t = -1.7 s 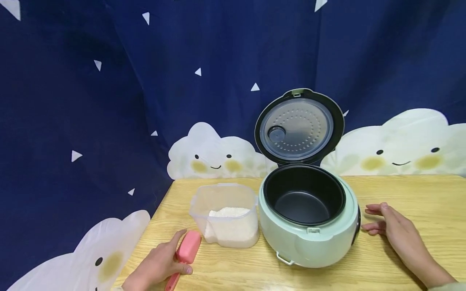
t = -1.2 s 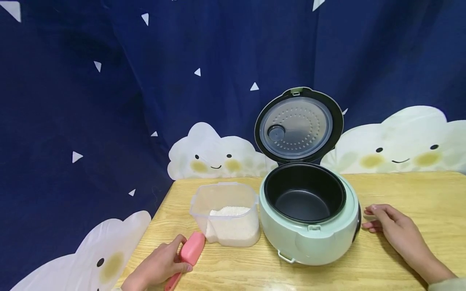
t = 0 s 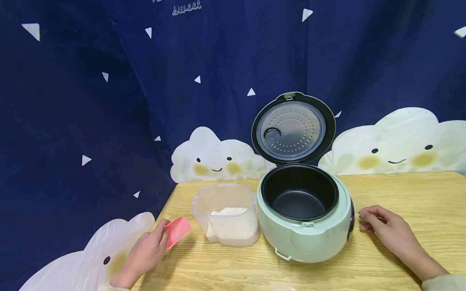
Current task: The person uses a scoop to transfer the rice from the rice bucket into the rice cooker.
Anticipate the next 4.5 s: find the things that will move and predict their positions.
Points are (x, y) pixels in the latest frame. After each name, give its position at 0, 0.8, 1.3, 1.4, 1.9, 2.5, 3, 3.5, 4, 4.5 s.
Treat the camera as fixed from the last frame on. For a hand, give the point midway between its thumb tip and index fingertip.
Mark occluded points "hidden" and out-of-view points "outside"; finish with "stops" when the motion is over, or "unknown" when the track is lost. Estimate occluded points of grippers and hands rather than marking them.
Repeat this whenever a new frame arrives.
pink plastic scoop: (175, 232) (171, 211) (175, 202) (178, 199) (193, 195) (210, 200) (215, 205) (218, 210) (220, 212) (224, 214)
left hand: (172, 228) (164, 209) (168, 200) (171, 197) (187, 192) (200, 197) (206, 198) (215, 204) (216, 206) (220, 210)
right hand: (361, 212) (354, 187) (337, 176) stops

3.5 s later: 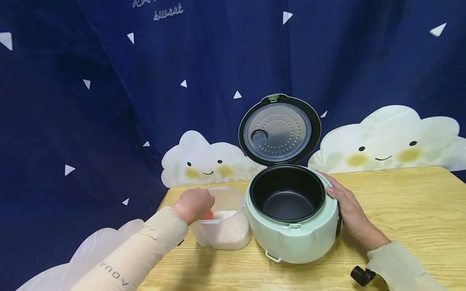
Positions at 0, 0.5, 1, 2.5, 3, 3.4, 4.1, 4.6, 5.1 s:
pink plastic scoop: (208, 214) (211, 216) (214, 218) (217, 218) (217, 218) (217, 218) (218, 222) (219, 228) (225, 222)
left hand: (204, 208) (206, 210) (210, 214) (213, 218) (215, 218) (216, 219) (218, 219) (220, 219) (220, 214)

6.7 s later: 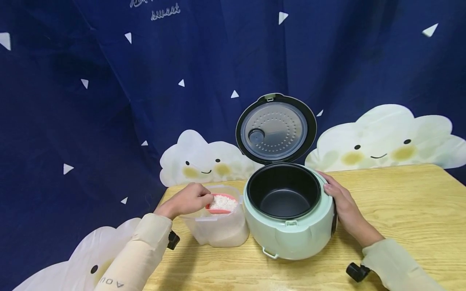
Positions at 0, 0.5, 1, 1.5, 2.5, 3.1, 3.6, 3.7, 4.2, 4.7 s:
pink plastic scoop: (220, 204) (217, 199) (215, 195) (226, 186) (260, 185) (268, 182) (267, 173) (266, 173) (265, 172) (261, 171)
left hand: (208, 201) (204, 198) (201, 194) (213, 187) (244, 182) (250, 179) (251, 173) (251, 173) (253, 172) (247, 172)

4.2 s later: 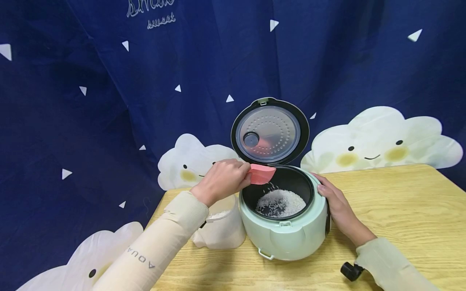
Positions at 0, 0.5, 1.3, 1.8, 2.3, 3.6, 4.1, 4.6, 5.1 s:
pink plastic scoop: (260, 174) (256, 173) (224, 173) (202, 184) (194, 191) (201, 211) (206, 215) stops
left hand: (248, 174) (242, 174) (208, 172) (188, 182) (180, 190) (195, 206) (203, 211) (205, 214) (206, 215)

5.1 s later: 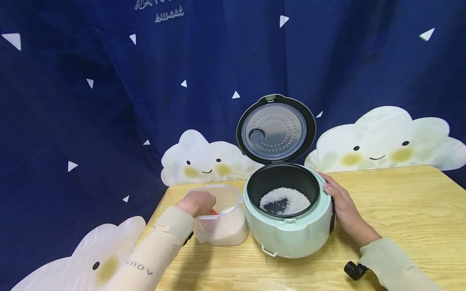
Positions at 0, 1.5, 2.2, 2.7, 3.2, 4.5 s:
pink plastic scoop: (213, 213) (213, 213) (215, 217) (215, 219) (216, 221) (220, 222)
left hand: (210, 211) (212, 215) (218, 216) stops

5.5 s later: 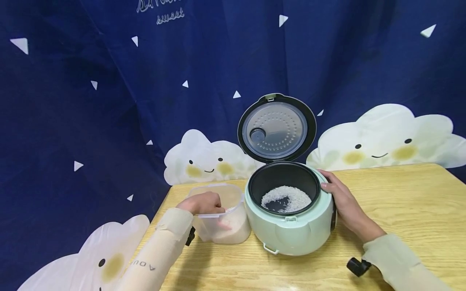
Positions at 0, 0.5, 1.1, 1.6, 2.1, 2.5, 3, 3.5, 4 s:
pink plastic scoop: (224, 221) (227, 218) (227, 209) (224, 203) (219, 198) (217, 195) (217, 189) (230, 178) (248, 175)
left hand: (221, 213) (220, 210) (218, 207) (212, 203) (206, 200) (204, 198) (203, 192) (217, 181) (235, 179)

